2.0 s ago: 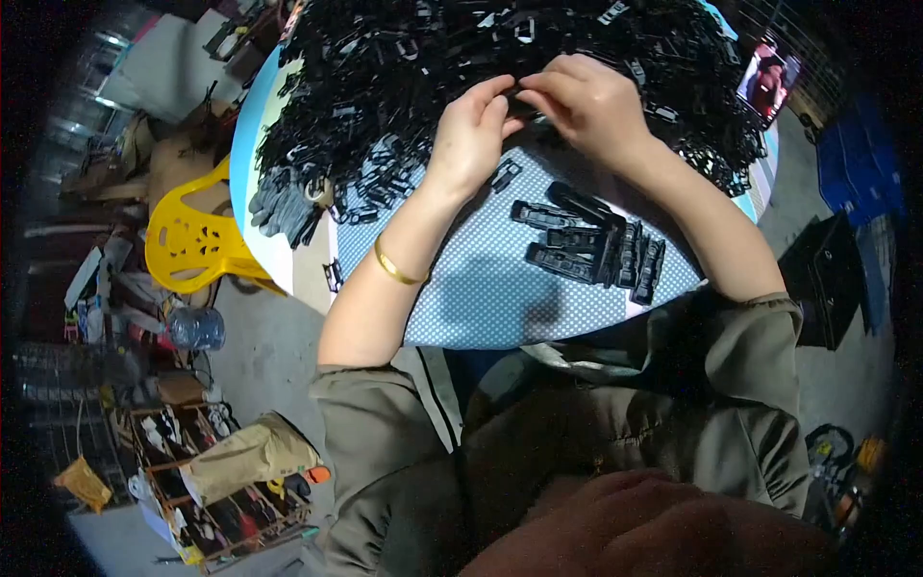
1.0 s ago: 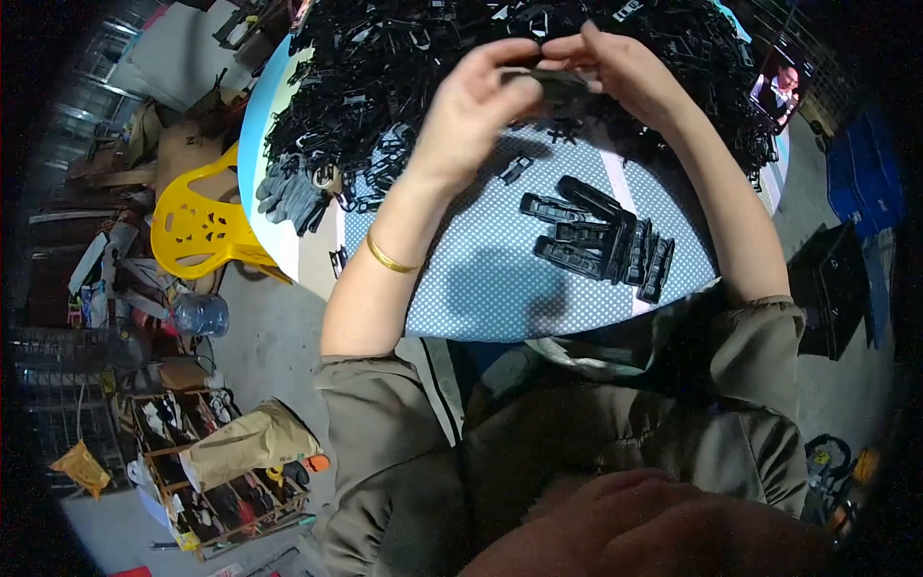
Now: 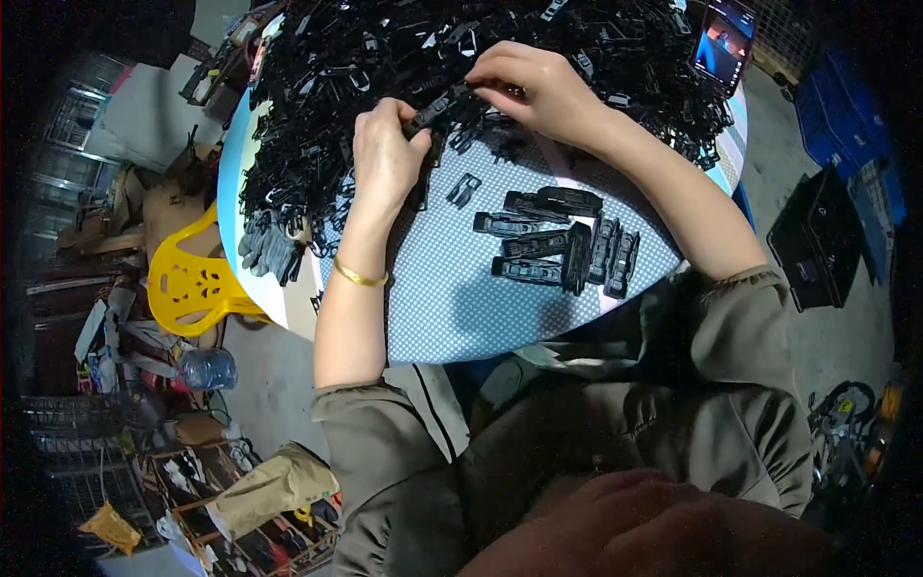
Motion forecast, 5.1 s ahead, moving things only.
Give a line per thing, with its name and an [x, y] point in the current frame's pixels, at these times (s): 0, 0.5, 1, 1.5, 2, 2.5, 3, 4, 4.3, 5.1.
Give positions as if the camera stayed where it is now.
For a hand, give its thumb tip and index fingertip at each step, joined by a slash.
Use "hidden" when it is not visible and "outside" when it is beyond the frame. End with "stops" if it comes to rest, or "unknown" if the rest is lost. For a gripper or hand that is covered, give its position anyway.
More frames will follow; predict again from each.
black plastic clip: [437, 108] [451, 105] [464, 117] [369, 80] [396, 88] [456, 103] [449, 98] [561, 215] [563, 229] [563, 229]
left hand: [425, 130]/[409, 115] [452, 115]/[451, 93] [449, 109]/[463, 96] [344, 96]/[354, 82] [371, 94]/[379, 85] [431, 107]/[453, 96] [427, 100]/[438, 89] [560, 228]/[573, 204] [493, 141]/[489, 122] [450, 130]/[442, 119]
right hand: [485, 91]/[474, 76] [489, 97]/[474, 89] [494, 117]/[469, 104] [506, 52]/[492, 38] [440, 76]/[448, 61] [476, 97]/[489, 95] [470, 100]/[479, 86] [480, 176]/[468, 166] [492, 76]/[478, 62] [481, 63]/[462, 52]

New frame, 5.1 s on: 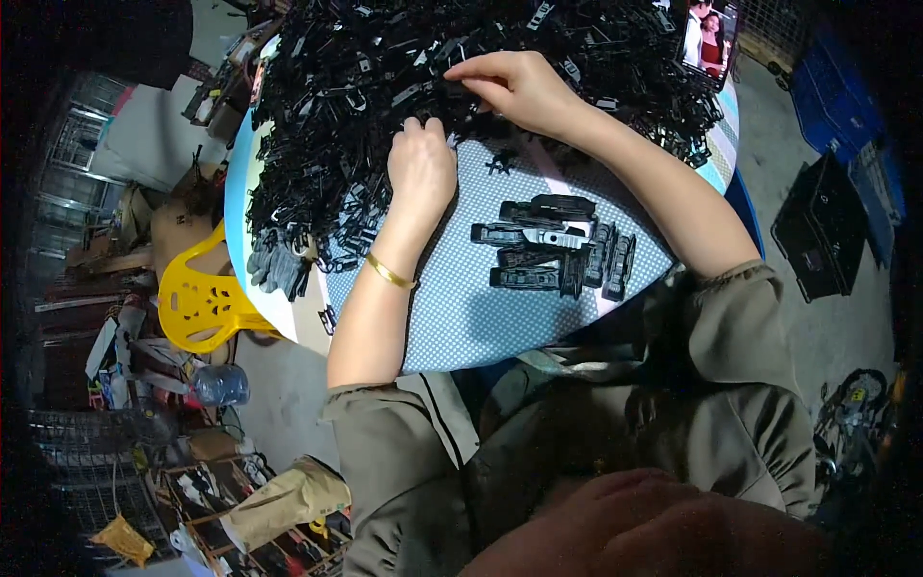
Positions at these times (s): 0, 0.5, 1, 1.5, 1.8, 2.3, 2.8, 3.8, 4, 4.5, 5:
black plastic clip: hidden [431, 131] [424, 109] [423, 116] [428, 124] [434, 122] [401, 103] [434, 118] [432, 117] [428, 119] [563, 275]
left hand: [444, 145]/[435, 135] [442, 146]/[433, 120] [441, 126]/[417, 91] [437, 124]/[429, 100] [442, 128]/[435, 105] [422, 117]/[442, 101] [382, 113]/[388, 95] [436, 122]/[431, 99] [432, 123]/[421, 103] [425, 120]/[424, 94] [520, 191]/[526, 170]
right hand: [467, 79]/[449, 69] [472, 86]/[457, 65] [458, 106]/[445, 90] [465, 98]/[453, 82] [463, 112]/[448, 96] [465, 121]/[445, 106] [443, 129]/[437, 93] [455, 102]/[473, 118] [449, 108]/[469, 110] [453, 116]/[442, 102] [513, 135]/[500, 119]

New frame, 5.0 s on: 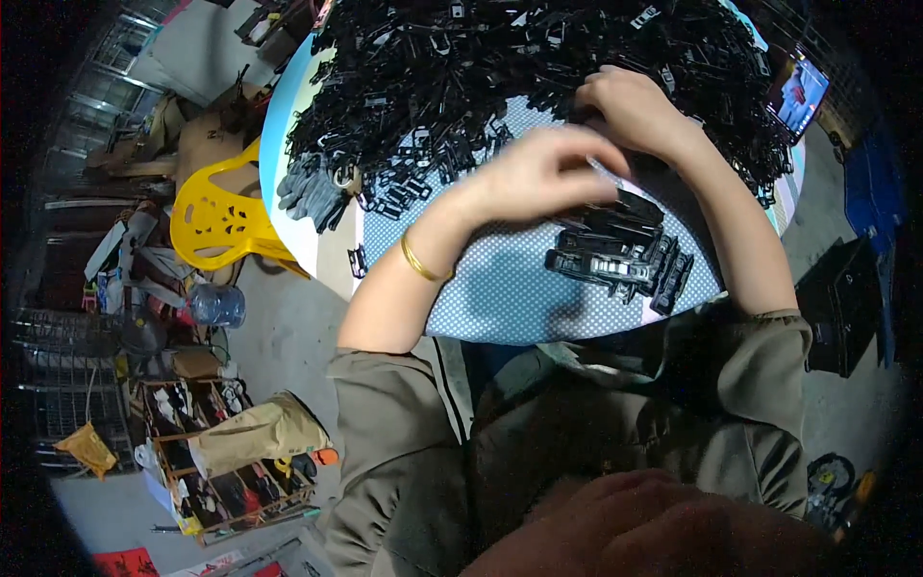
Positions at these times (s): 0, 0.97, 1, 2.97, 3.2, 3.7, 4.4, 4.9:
black plastic clip: hidden [535, 88] [534, 89] [555, 118] [560, 118] [518, 82] [536, 94] [545, 91]
left hand: [599, 179]/[608, 161] [505, 74]/[518, 78] [505, 71]/[521, 76] [549, 104]/[557, 95] [547, 104]/[555, 96] [505, 78]/[515, 68] [532, 98]/[531, 77] [534, 90]/[538, 67]
right hand: [593, 122]/[583, 104] [551, 84]/[545, 63] [553, 85]/[548, 66] [547, 28]/[533, 17] [541, 27]/[524, 16] [559, 56]/[544, 40] [555, 102]/[552, 85] [572, 86]/[566, 67]

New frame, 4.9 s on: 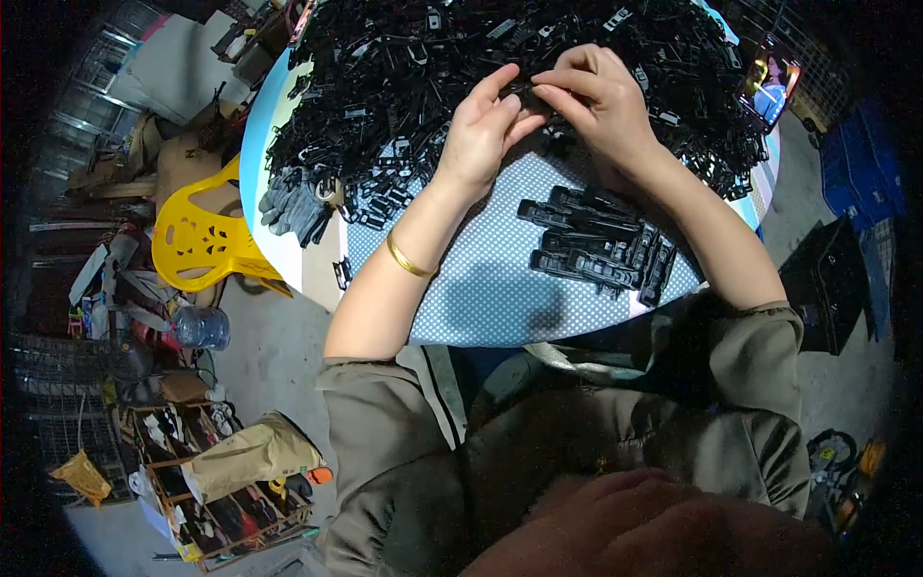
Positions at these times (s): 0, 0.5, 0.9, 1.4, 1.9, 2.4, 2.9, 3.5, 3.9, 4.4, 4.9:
black plastic clip: [525, 95] [523, 99] [529, 102] [521, 87] [599, 276] stops
black plastic clip: hidden hidden hidden hidden hidden hidden hidden hidden [514, 87] [528, 95] [534, 101]
left hand: [514, 95]/[516, 72] [524, 110]/[518, 79] [535, 107]/[524, 77] [518, 96]/[520, 62] [550, 138]/[554, 127] [540, 108]/[537, 99] [540, 124]/[543, 112] [533, 116]/[536, 92] [499, 87]/[498, 78] [505, 88]/[513, 81] [505, 93]/[518, 92]
right hand: [551, 90]/[545, 71] [545, 100]/[547, 87] [537, 101]/[536, 88] [579, 55]/[549, 52] [582, 124]/[573, 114] [583, 98]/[577, 80] [565, 76]/[587, 74] [568, 64]/[569, 50] [542, 95]/[530, 72] [542, 101]/[533, 79] [550, 101]/[540, 83]

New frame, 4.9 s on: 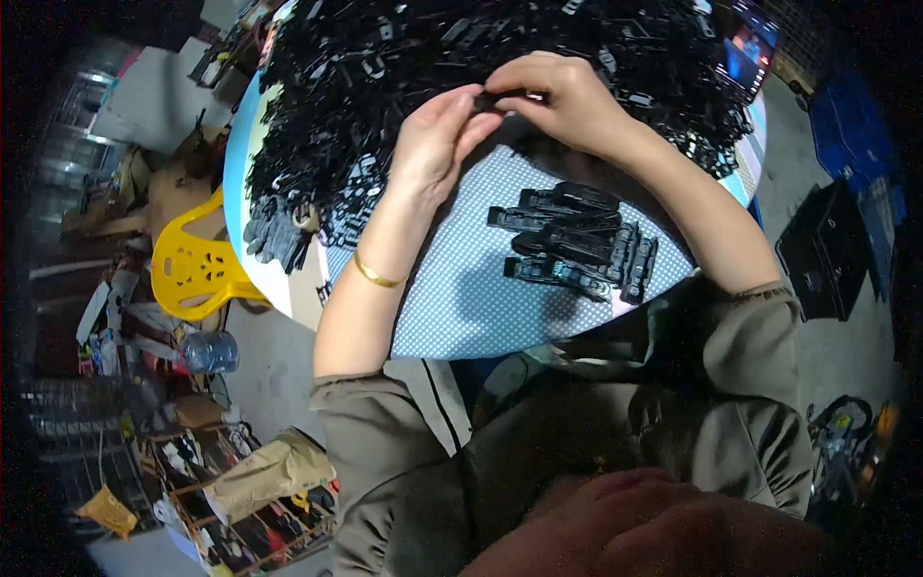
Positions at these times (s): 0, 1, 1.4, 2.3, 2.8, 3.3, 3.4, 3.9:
black plastic clip: [487, 102] [384, 75] [415, 90] [453, 114] [463, 95] [579, 278] stops
left hand: [462, 96]/[478, 92] [368, 79]/[386, 64] [403, 84]/[416, 73] [469, 101]/[477, 90] [475, 97]/[471, 62] [513, 154]/[513, 135] [423, 108]/[406, 100] [387, 102]/[374, 95]
right hand: [508, 99]/[495, 81] [515, 84]/[497, 71] [508, 113]/[486, 97] [504, 112]/[466, 96] [506, 96]/[495, 72] [554, 136]/[551, 114] [557, 138]/[544, 116] [511, 103]/[499, 88]

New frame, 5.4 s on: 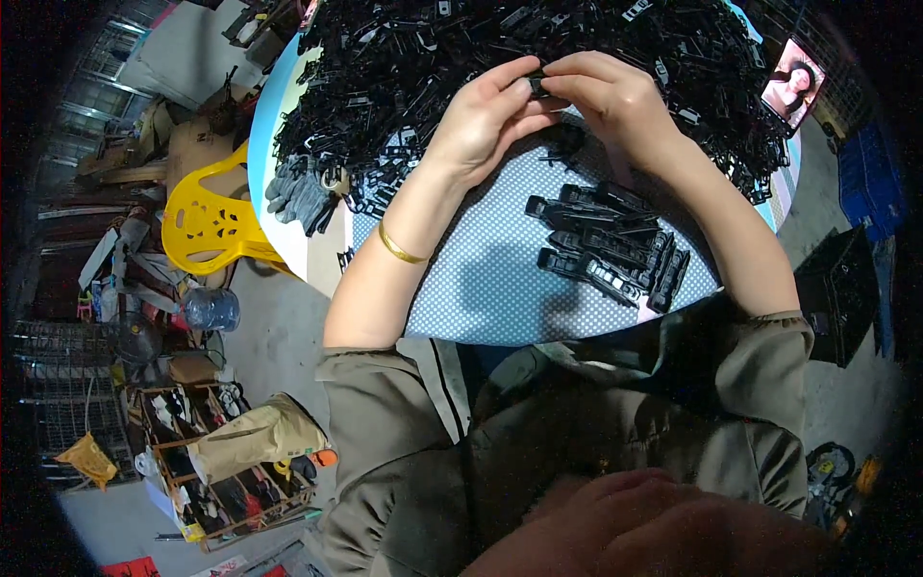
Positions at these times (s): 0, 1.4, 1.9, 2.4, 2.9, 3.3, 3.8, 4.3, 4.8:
black plastic clip: [538, 85] [540, 90] [547, 89] [569, 111] [620, 244] stops
black plastic clip: hidden hidden hidden hidden hidden [448, 63] [529, 87] [531, 101] [568, 120]
left hand: [530, 88]/[536, 68] [510, 80]/[527, 75] [531, 86]/[531, 71] [587, 139]/[588, 104] [426, 105]/[403, 106] [447, 78]/[439, 63] [505, 82]/[523, 75] [517, 87]/[533, 80] [553, 110]/[554, 99]
right hand: [570, 97]/[551, 81] [575, 97]/[555, 67] [561, 100]/[543, 57] [570, 58]/[546, 71] [550, 135]/[523, 105] [549, 116]/[539, 98] [558, 92]/[547, 77] [555, 105]/[543, 90] [574, 25]/[591, 23]

